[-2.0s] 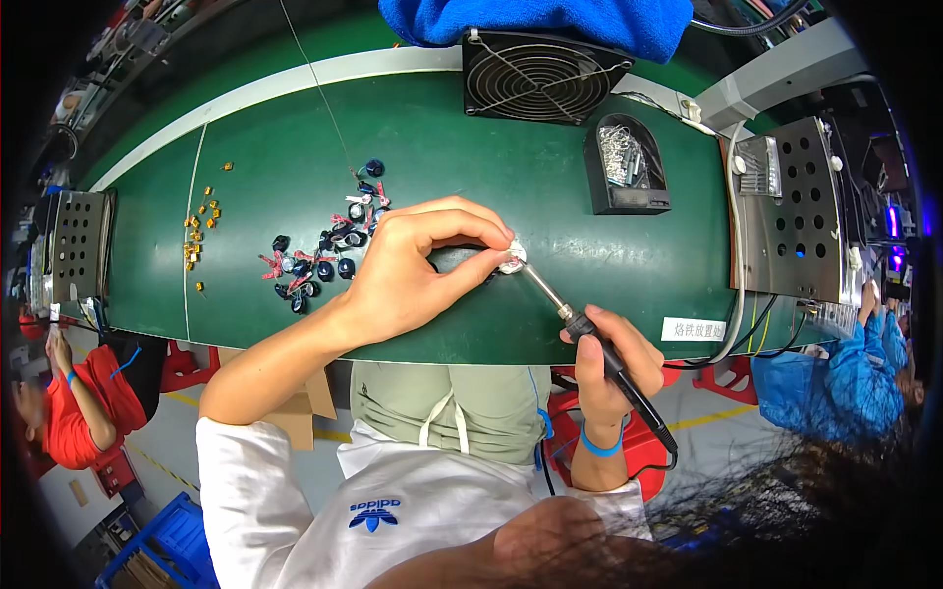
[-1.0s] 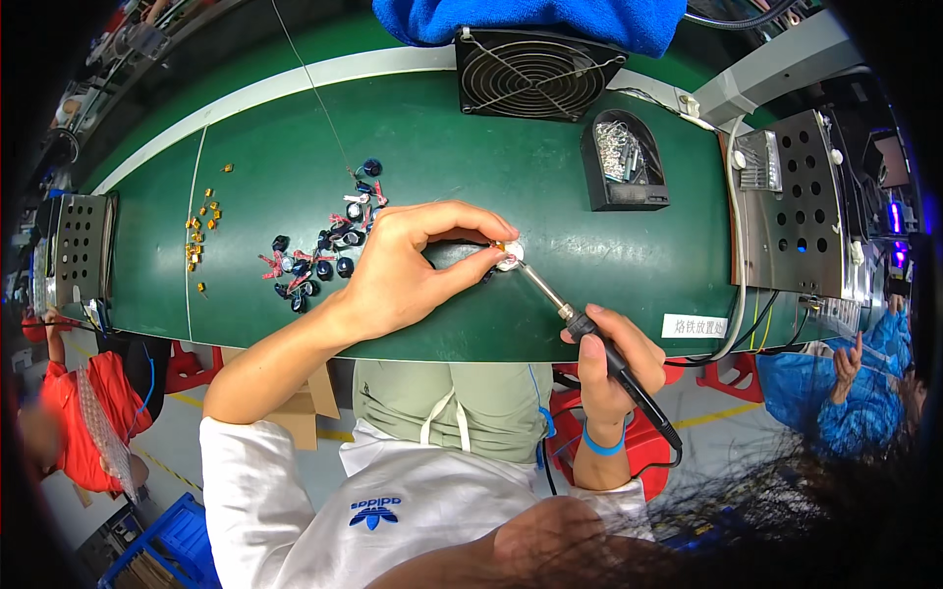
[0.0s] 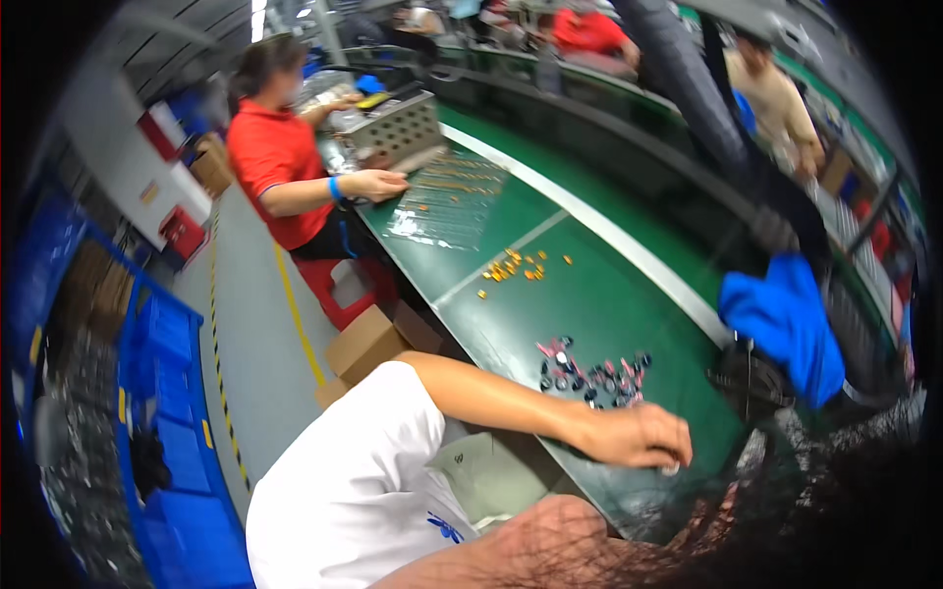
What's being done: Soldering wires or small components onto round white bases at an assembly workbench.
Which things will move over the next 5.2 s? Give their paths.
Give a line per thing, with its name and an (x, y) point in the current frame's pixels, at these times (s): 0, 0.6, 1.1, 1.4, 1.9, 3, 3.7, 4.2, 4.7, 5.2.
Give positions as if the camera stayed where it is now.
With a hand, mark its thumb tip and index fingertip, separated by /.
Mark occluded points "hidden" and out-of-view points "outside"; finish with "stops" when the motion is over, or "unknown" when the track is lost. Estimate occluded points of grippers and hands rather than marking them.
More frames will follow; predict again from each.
soldering iron: hidden hidden hidden hidden hidden (696, 528) (684, 522) (688, 514) (671, 505) (685, 505)
black round base with wires: hidden hidden hidden hidden (620, 292) (678, 233) stops
black round base with wires: hidden hidden hidden hidden hidden (559, 334) (634, 384) (665, 454) (659, 467) (658, 464)
left hand: (674, 473)/(684, 470) (713, 395)/(723, 393) (723, 391)/(728, 381) (710, 401)/(718, 392) (605, 296)/(615, 283) (552, 326)/(575, 327) (613, 377)/(628, 371) (658, 456)/(675, 449) (615, 384)/(628, 378) (570, 270)/(586, 264)
right hand: (721, 472)/(749, 458) (695, 336)/(732, 291) (614, 298)/(652, 238) (646, 333)/(689, 290) (704, 468)/(737, 452) (678, 525)/(712, 505) (668, 511)/(700, 494) (671, 500)/(681, 497) (657, 491)/(665, 484) (661, 493)/(675, 482)

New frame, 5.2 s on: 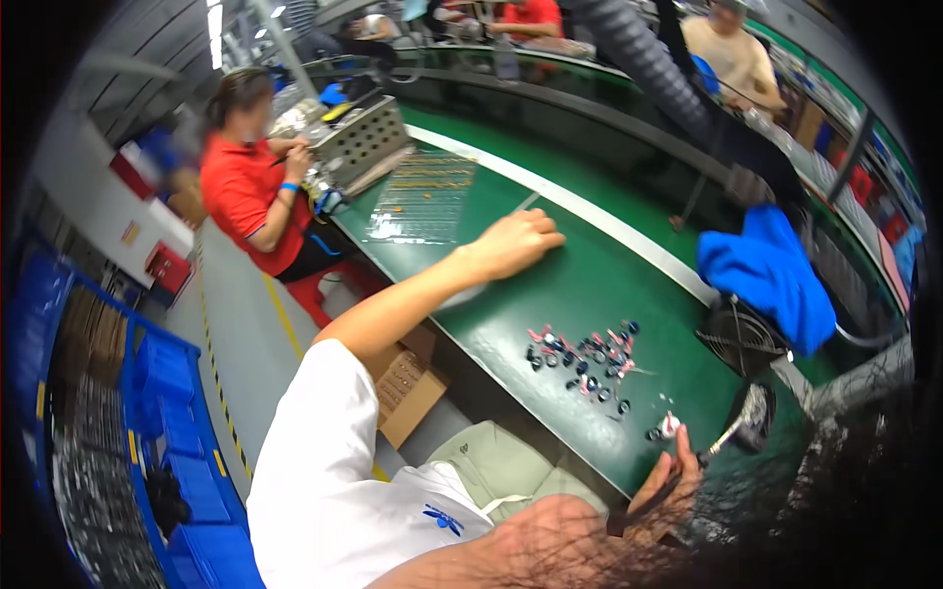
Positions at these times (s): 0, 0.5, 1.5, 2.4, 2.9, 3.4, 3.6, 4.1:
soldering iron: (690, 468) (694, 490) (663, 503) (667, 506) (664, 504) (663, 505) (662, 505) (693, 503)
small yellow component: hidden (671, 361) (665, 423) (663, 424) (661, 422) (659, 422) (660, 421) (668, 421)
left hand: (545, 252)/(560, 244) (661, 364)/(671, 359) (653, 422)/(667, 418) (652, 420)/(665, 418) (648, 420)/(663, 415) (648, 421)/(664, 417) stops
right hand: (664, 459)/(676, 446) (674, 480)/(706, 461) (652, 491)/(677, 482) stops

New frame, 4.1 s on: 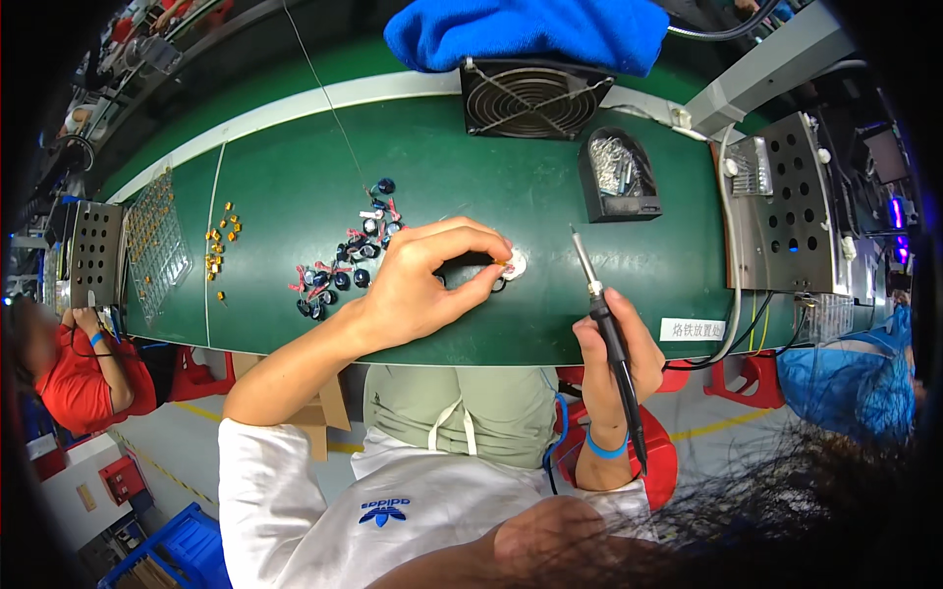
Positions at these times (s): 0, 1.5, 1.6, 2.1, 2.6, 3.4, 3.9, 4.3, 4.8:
soldering iron: (609, 331) (604, 283) (625, 286) (570, 306) (555, 298) (591, 314) (606, 344) (591, 360) (574, 356)
black round base with wires: (498, 283) (357, 52) (357, 52) (357, 52) (357, 52) (357, 52) (357, 52) (357, 52) hidden
small yellow component: hidden hidden hidden hidden hidden (339, 196) (471, 233) (484, 246) (494, 258)
left hand: (489, 273)/(500, 256) (340, 223)/(342, 191) (409, 263)/(421, 233) (490, 260)/(497, 245) (392, 222)/(396, 204) (329, 207)/(333, 175) (468, 244)/(480, 225) (478, 256)/(491, 240) (483, 265)/(495, 252)
right hand: (578, 324)/(606, 287) (570, 287)/(581, 248) (581, 302)/(589, 266) (533, 303)/(544, 295) (526, 301)/(523, 280) (538, 312)/(561, 293) (561, 335)/(586, 316) (578, 384)/(594, 318) (560, 353)/(577, 321)

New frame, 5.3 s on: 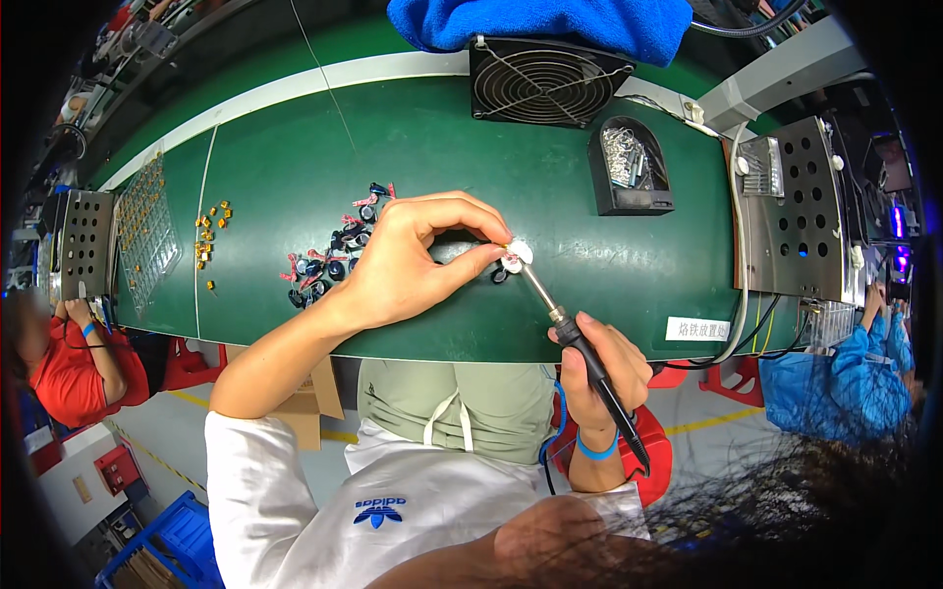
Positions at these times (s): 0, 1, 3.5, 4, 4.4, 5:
soldering iron: (579, 348) (580, 346) (580, 347) (634, 313) (614, 307) (594, 321)
black round base with wires: (500, 274) (500, 274) (500, 274) (494, 273) (275, 68) (286, 46)
small yellow component: (504, 247) (511, 247) (512, 248) (496, 265) (269, 86) (277, 60)
left hand: (490, 252)/(505, 240) (492, 257)/(504, 240) (489, 258)/(505, 237) (476, 249)/(484, 249) (285, 113)/(289, 94) (365, 184)/(374, 147)
right hand: (565, 346)/(582, 312) (567, 348)/(581, 311) (567, 353)/(582, 313) (614, 269)/(644, 222) (587, 295)/(623, 246) (560, 308)/(597, 261)

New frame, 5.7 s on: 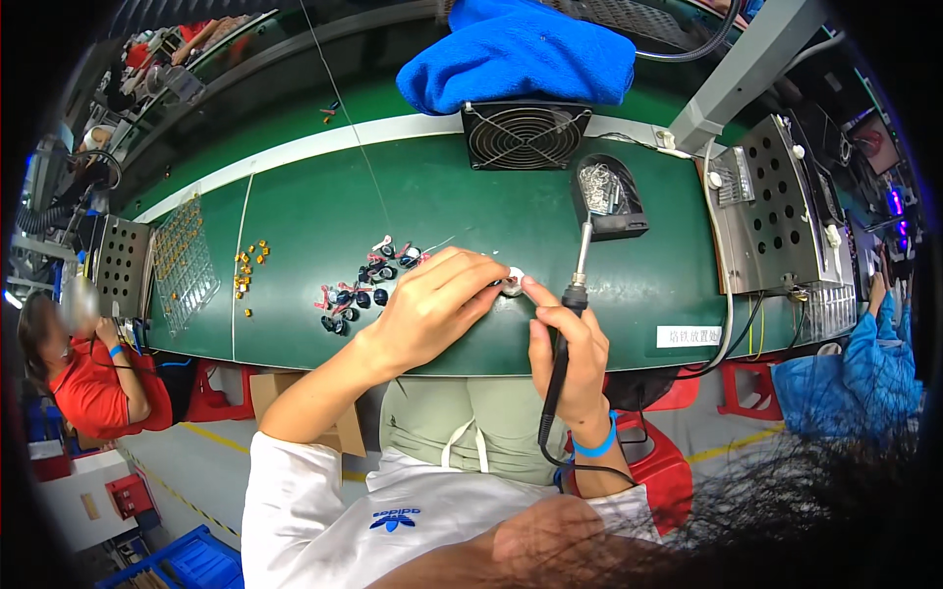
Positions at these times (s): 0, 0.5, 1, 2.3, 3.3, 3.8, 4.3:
soldering iron: (569, 321) (564, 318) (577, 317) (580, 360) stops
left hand: (492, 288)/(500, 273) (301, 250)/(303, 233) (281, 241)/(282, 229) (495, 289)/(506, 277) (500, 284)/(511, 260) stops
right hand: (535, 317)/(545, 312) (529, 320)/(537, 303) (540, 317)/(550, 294) (559, 354)/(575, 330) stops

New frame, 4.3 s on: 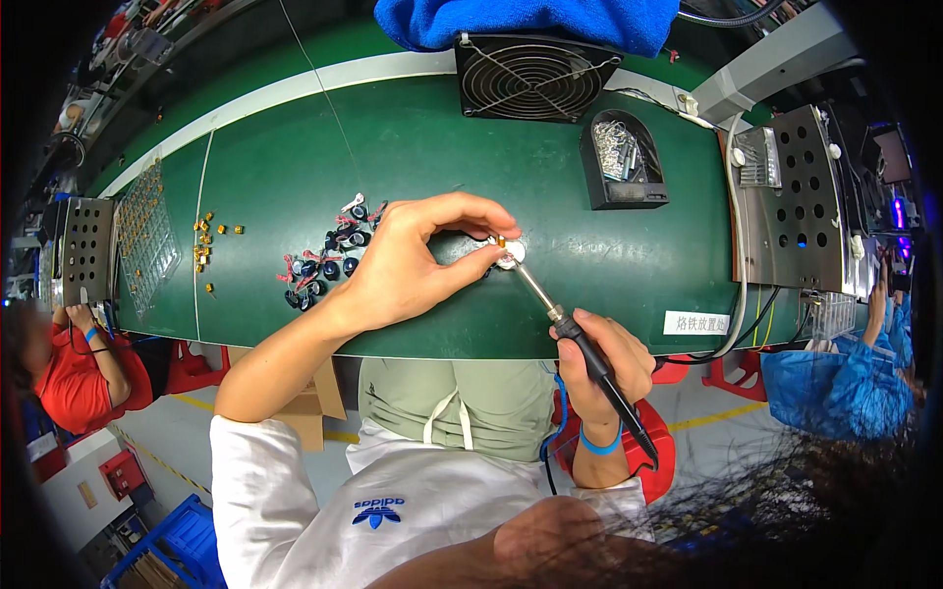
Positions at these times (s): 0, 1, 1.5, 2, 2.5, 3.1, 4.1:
soldering iron: (581, 345) (615, 296) (588, 312) (592, 315) (557, 297) (586, 292) (606, 346)
black round base with wires: (491, 271) (261, 100) (258, 47) stops
black round base with wires: hidden hidden (347, 213) (469, 300) (496, 277) (490, 272) (490, 272)
small yellow component: (500, 240) (340, 79) (278, 28) stops
left hand: (494, 251)/(508, 223) (280, 121)/(284, 98) (341, 204)/(349, 179) (456, 263)/(471, 246) (419, 220)/(423, 200) (255, 227)/(265, 200) (506, 251)/(514, 237)
right hand: (556, 338)/(580, 311) (587, 280)/(621, 231) (556, 296)/(583, 250) (561, 292)/(587, 252) (520, 294)/(518, 268) (529, 292)/(558, 259) (588, 339)/(609, 314)

